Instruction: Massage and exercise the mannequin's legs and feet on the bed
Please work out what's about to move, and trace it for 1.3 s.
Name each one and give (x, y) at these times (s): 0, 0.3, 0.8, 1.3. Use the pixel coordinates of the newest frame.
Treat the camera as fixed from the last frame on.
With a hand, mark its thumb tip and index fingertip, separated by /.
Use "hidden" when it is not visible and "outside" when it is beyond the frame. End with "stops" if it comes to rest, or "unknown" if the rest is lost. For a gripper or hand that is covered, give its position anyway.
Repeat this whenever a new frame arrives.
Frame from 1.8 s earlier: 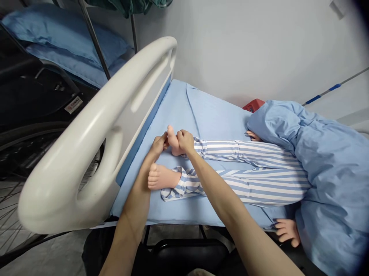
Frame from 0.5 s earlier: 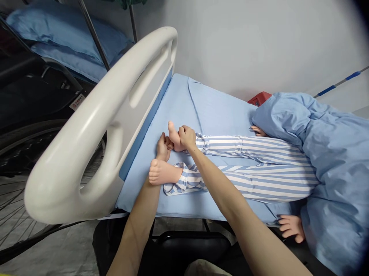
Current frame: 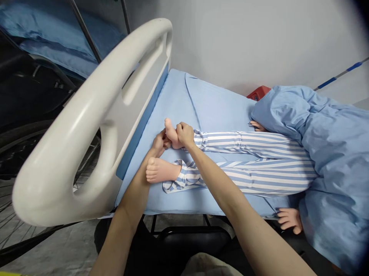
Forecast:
left hand: (149, 157)/(158, 163) (160, 127)/(161, 141) (161, 124)/(164, 140) (166, 131)/(166, 138)

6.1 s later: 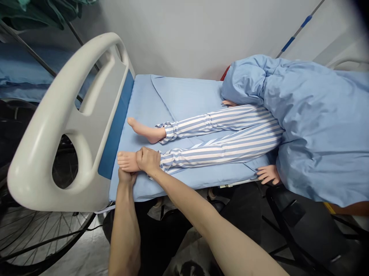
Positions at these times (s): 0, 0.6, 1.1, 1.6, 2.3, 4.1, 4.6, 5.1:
right hand: (139, 151)/(140, 155) (140, 151)/(141, 155) (139, 150)/(140, 156) (141, 148)/(140, 151) (161, 165)/(161, 157) (150, 124)/(149, 128) (181, 123)/(179, 120) (208, 119)/(206, 119)

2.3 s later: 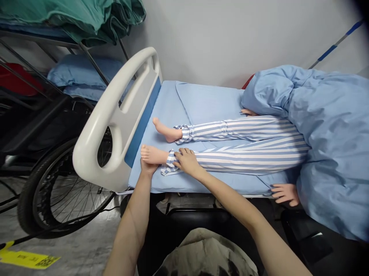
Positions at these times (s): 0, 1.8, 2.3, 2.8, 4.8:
right hand: (174, 162)/(175, 155) (170, 125)/(169, 128) (197, 126)/(196, 123) (224, 126)/(222, 125) (255, 225)/(257, 217)

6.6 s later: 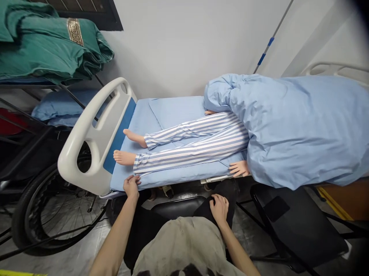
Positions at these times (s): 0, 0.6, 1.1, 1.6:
left hand: (137, 177)/(132, 177) (143, 164)/(144, 164) (144, 131)/(144, 132) (154, 125)/(153, 128)
right hand: (214, 200)/(211, 197) (160, 150)/(157, 144) (149, 140)/(149, 137) (158, 123)/(161, 127)

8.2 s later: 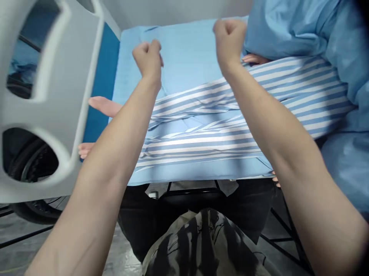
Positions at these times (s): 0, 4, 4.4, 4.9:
left hand: (158, 47)/(156, 54) (205, 94)/(191, 104) (145, 133)/(145, 149) (162, 138)/(156, 152)
right hand: (218, 25)/(226, 37) (249, 72)/(253, 90) (134, 129)/(161, 141) (164, 133)/(181, 144)

